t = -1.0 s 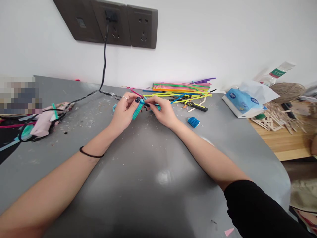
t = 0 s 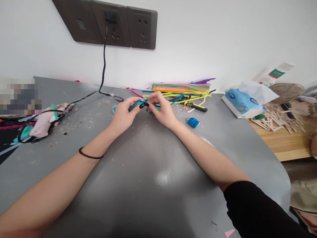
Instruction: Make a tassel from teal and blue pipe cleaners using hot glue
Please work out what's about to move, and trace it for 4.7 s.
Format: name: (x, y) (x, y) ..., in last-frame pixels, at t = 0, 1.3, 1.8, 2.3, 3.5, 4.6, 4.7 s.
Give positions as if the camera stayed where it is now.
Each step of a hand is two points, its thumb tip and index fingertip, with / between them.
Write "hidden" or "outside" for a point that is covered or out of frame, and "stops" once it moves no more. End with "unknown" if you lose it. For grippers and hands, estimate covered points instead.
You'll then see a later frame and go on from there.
left hand: (143, 105)/(144, 101) (144, 103)/(139, 98) (145, 101)/(141, 101) (144, 100)/(141, 101) (139, 98)/(138, 96) (141, 99)/(139, 99) (141, 99)/(139, 100)

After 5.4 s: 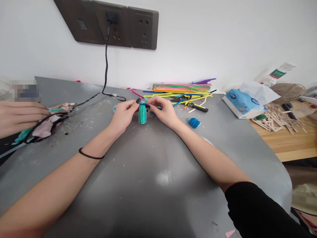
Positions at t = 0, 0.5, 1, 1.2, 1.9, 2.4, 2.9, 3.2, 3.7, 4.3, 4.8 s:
left hand: (145, 99)/(142, 108) (145, 99)/(143, 108) (149, 105)/(148, 104) (150, 105)/(148, 105) (141, 106)/(145, 107) (141, 107)/(146, 108) (141, 107)/(145, 106) (146, 103)/(145, 106) (150, 105)/(149, 107) (146, 104)/(146, 105) (147, 107)/(147, 107)

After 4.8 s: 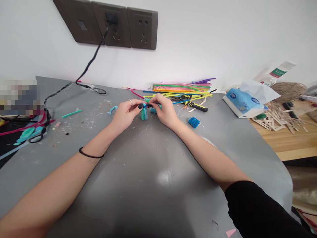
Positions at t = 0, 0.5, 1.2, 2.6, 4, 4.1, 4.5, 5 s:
left hand: (147, 107)/(147, 107) (146, 105)/(147, 105) (142, 105)/(141, 102) (143, 103)/(140, 103) (144, 101)/(139, 103) (144, 101)/(138, 104) (145, 101)/(139, 104) (145, 103)/(138, 103)

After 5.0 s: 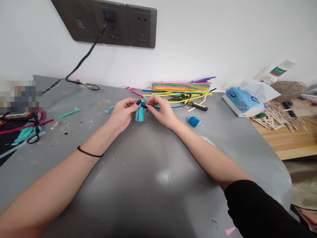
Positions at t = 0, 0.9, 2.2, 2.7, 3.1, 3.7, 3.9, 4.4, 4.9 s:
left hand: (144, 102)/(138, 103) (145, 107)/(140, 108) (144, 101)/(140, 100) (142, 97)/(140, 104) (148, 104)/(144, 101) (146, 104)/(143, 100) (146, 103)/(145, 101) stops

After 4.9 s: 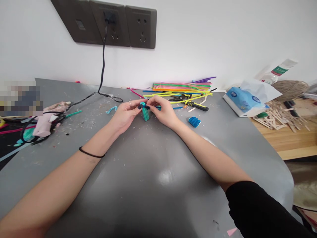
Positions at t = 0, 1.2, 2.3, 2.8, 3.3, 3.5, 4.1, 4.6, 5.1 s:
left hand: (146, 108)/(147, 101) (145, 105)/(146, 104) (146, 103)/(145, 105) (147, 102)/(146, 106) stops

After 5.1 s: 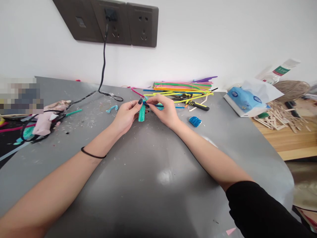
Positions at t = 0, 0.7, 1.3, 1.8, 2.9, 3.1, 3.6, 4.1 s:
left hand: (147, 100)/(145, 107) (147, 100)/(145, 107) (147, 100)/(146, 106) (147, 100)/(147, 107) (146, 100)/(147, 105) (147, 101)/(148, 107) (147, 103)/(142, 100) (145, 102)/(142, 100)

